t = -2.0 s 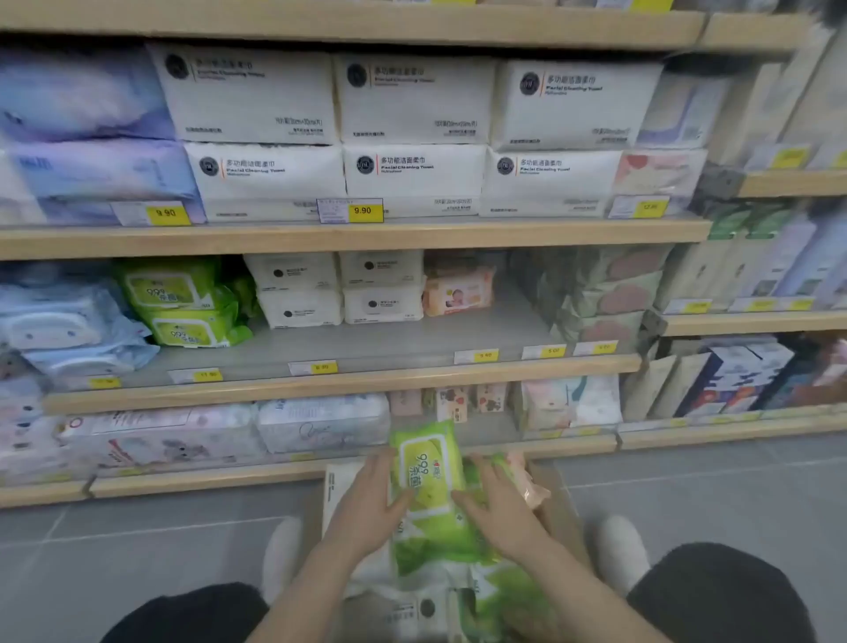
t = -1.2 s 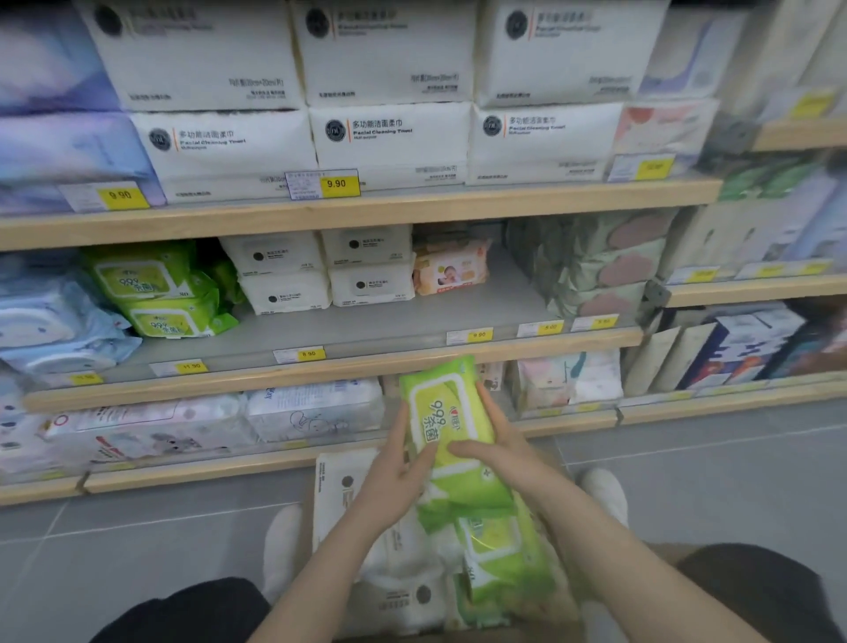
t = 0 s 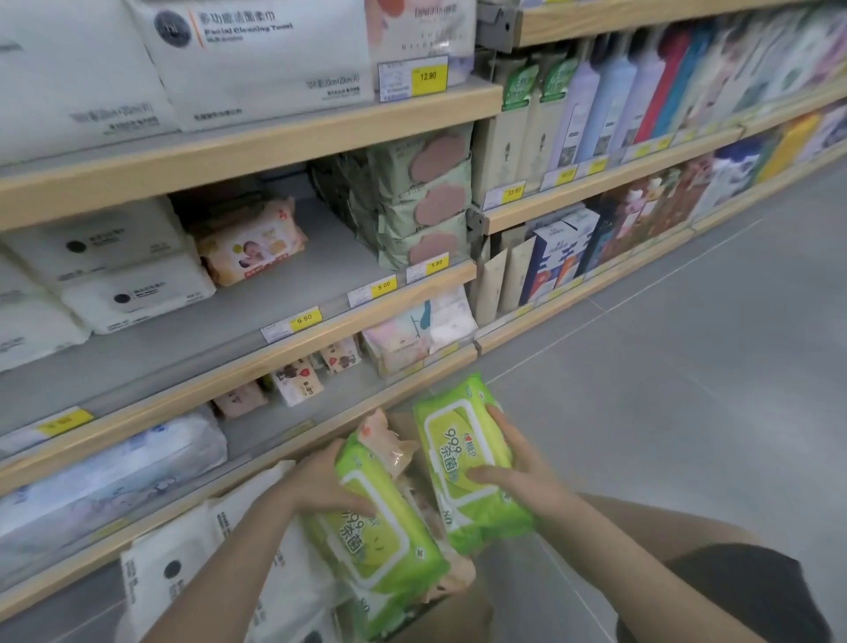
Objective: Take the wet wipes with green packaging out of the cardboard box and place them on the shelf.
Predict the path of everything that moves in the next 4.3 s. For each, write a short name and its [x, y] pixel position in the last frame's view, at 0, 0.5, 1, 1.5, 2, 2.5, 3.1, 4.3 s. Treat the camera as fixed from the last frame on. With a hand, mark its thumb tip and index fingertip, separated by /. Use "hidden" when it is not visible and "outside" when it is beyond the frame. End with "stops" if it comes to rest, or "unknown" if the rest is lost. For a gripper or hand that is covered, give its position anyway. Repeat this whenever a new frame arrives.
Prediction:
green wet wipes pack: [470, 464] [465, 467] [465, 454] [270, 388] outside outside outside outside
green wet wipes pack: [375, 526] [372, 540] [355, 560] outside outside outside outside outside
left hand: [375, 517]/[357, 453] [373, 529]/[366, 439] [363, 548]/[345, 464] [3, 548]/outside outside outside outside outside
right hand: [466, 477]/[481, 408] [465, 484]/[477, 413] [469, 479]/[478, 398] [270, 421]/[249, 336] outside outside outside outside

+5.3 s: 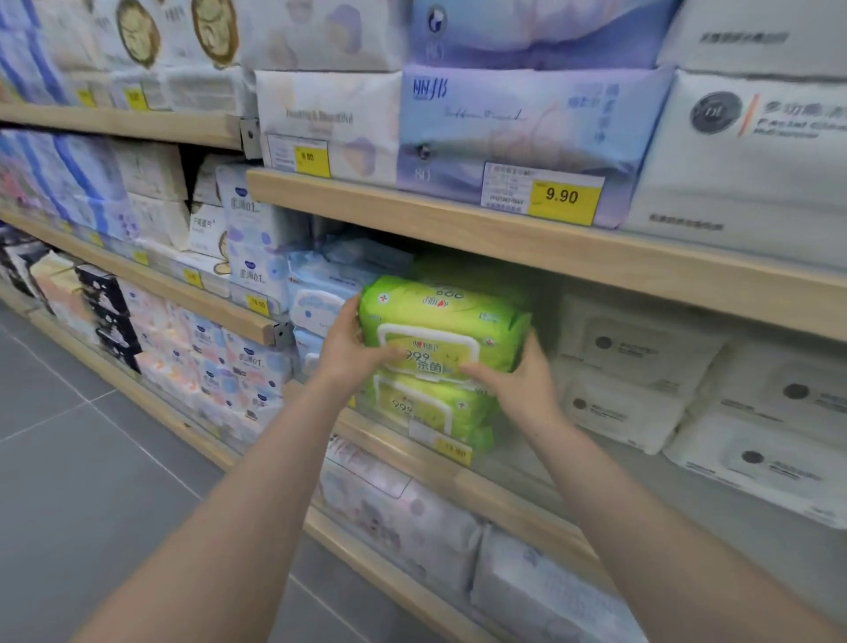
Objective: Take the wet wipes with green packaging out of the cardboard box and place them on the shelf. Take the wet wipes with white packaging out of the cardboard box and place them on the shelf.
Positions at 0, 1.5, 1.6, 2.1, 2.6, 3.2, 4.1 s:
white wet wipes pack: hidden outside outside outside outside outside [684, 466]
white wet wipes pack: hidden outside outside outside outside outside [512, 584]
left hand: [407, 353]/[377, 297] outside outside outside outside outside [518, 586]/[479, 500]
right hand: [462, 363]/[500, 323] outside outside outside outside outside [677, 491]/[656, 381]

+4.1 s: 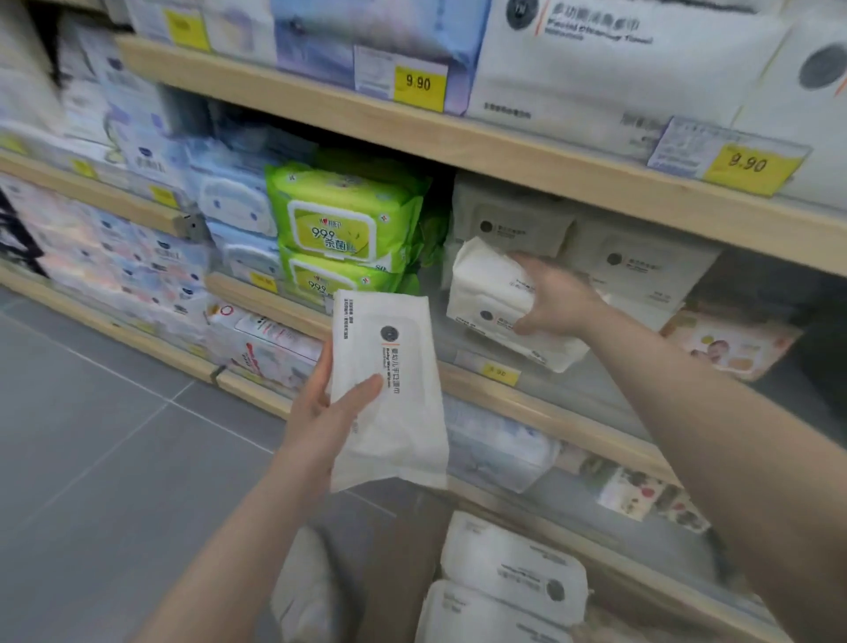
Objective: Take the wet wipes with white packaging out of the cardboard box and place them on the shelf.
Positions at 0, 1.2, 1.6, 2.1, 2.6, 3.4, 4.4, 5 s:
white wet wipes pack: [513, 308] [479, 287] [508, 288] [508, 288] [496, 293] [486, 293] [478, 288] [478, 288]
white wet wipes pack: [388, 391] [407, 351] [437, 356] [597, 359] [617, 355] [601, 329] [610, 339] [610, 339]
left hand: [381, 381]/[356, 331] [401, 335]/[367, 303] [433, 342]/[403, 307] [516, 375]/[505, 340] [522, 338]/[534, 287] [518, 348]/[525, 287] outside outside
right hand: [514, 329]/[512, 252] [506, 311]/[499, 276] [460, 315]/[478, 310] [588, 375]/[626, 290] [620, 367]/[619, 306] [590, 355]/[595, 298] outside outside

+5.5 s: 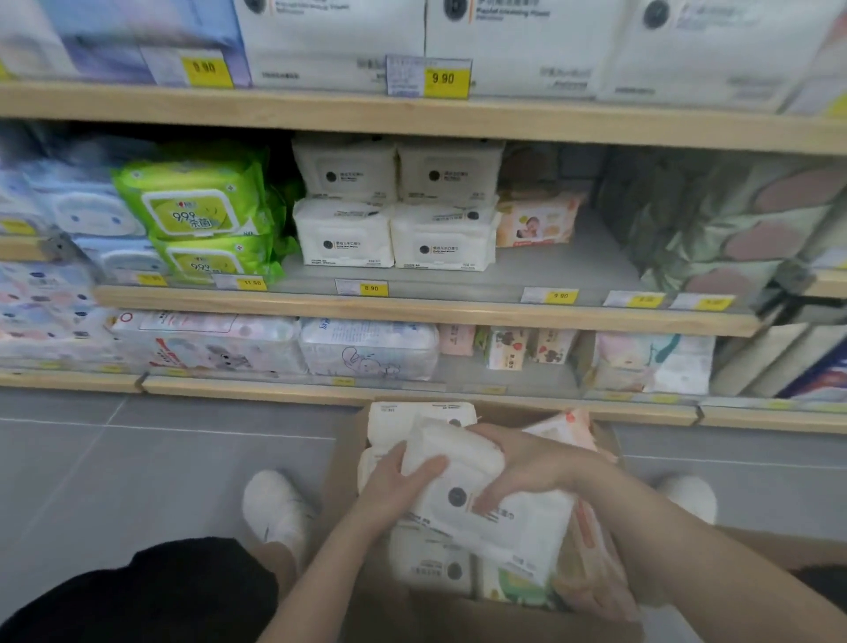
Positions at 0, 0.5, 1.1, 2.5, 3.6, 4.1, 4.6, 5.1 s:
white wet wipes pack: [487, 501] [592, 473] [578, 425] [340, 253] [332, 251] stops
white wet wipes pack: [377, 467] [427, 472] [427, 437] [261, 336] [347, 374] [421, 359] [448, 379] [452, 247]
left hand: [444, 457]/[433, 445] [421, 514]/[426, 449] [430, 482]/[421, 409] [261, 365]/[252, 308] [351, 393]/[351, 337] [394, 314]/[380, 311] [430, 329]/[418, 323] [363, 256]/[367, 228]
right hand: [476, 511]/[456, 445] [575, 473]/[579, 426] [573, 435]/[576, 379] [336, 265]/[328, 215] [369, 388]/[357, 346] [440, 365]/[434, 329] [441, 390]/[437, 322] [449, 270]/[443, 207]

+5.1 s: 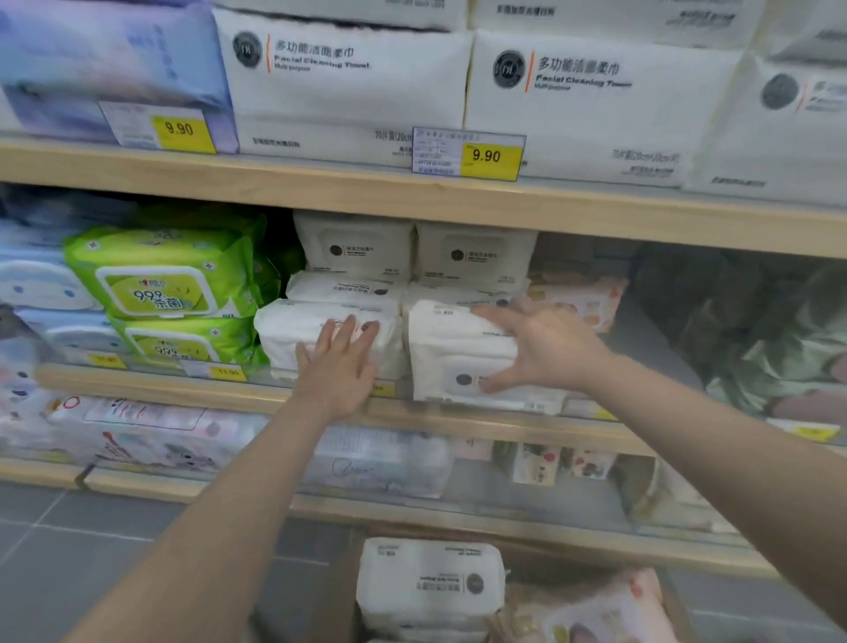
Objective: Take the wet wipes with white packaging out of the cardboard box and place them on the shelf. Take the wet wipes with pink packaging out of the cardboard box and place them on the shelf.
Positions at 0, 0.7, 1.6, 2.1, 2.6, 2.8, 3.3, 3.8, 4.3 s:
white wet wipes pack: [483, 355] [462, 347] stops
white wet wipes pack: [430, 579] [430, 579] [430, 579] [430, 579] [430, 579] [430, 579] [433, 583] [427, 598] [451, 481]
pink wet wipes pack: [596, 614] [596, 614] outside outside outside outside outside [643, 639] [656, 470]
left hand: [367, 354]/[375, 317] [375, 370]/[377, 320] outside/[550, 642] outside/[523, 609] outside/[550, 624] outside/[567, 618] [464, 640]/[444, 522] outside/[441, 575] [457, 529]/[450, 428]
right hand: [479, 385]/[473, 301] [451, 377]/[449, 309] outside/[610, 623] outside/[607, 618] outside/[594, 595] outside/[593, 629] outside/[630, 584] outside/[632, 583] [663, 511]/[661, 421]

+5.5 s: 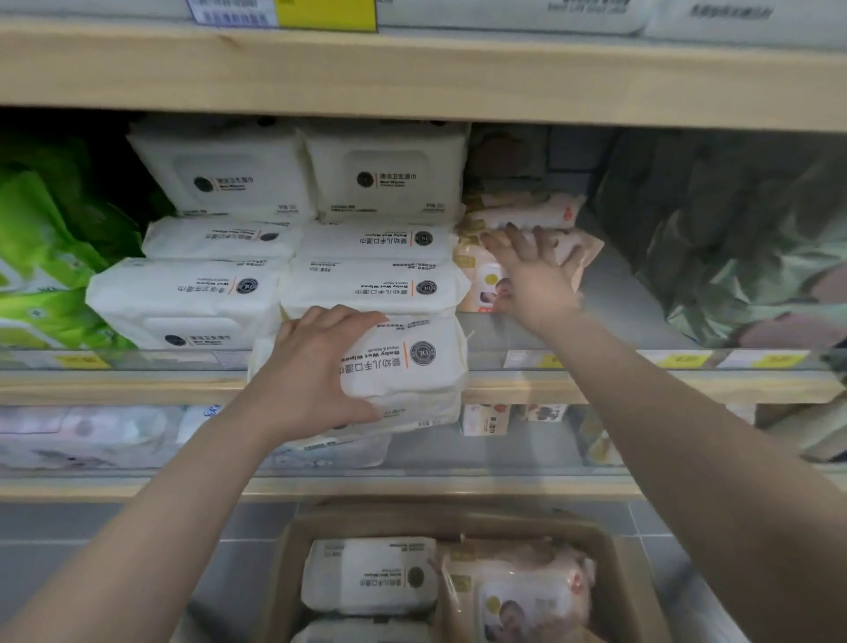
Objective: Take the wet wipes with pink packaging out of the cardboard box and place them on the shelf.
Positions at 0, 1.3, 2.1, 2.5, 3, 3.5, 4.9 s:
white wet wipes pack: [371, 371] [358, 452] [160, 218] [143, 212] [163, 191] [124, 209] hidden
left hand: [382, 416]/[387, 311] [281, 452]/[257, 381] [147, 278]/[137, 254] [165, 309]/[119, 283] [180, 319]/[131, 291] [310, 440]/[287, 380] outside/[570, 628]
right hand: [504, 288]/[489, 231] [411, 432]/[447, 349] [208, 232]/[283, 145] [227, 267]/[188, 178] [231, 238]/[196, 158] [339, 377]/[327, 290] outside

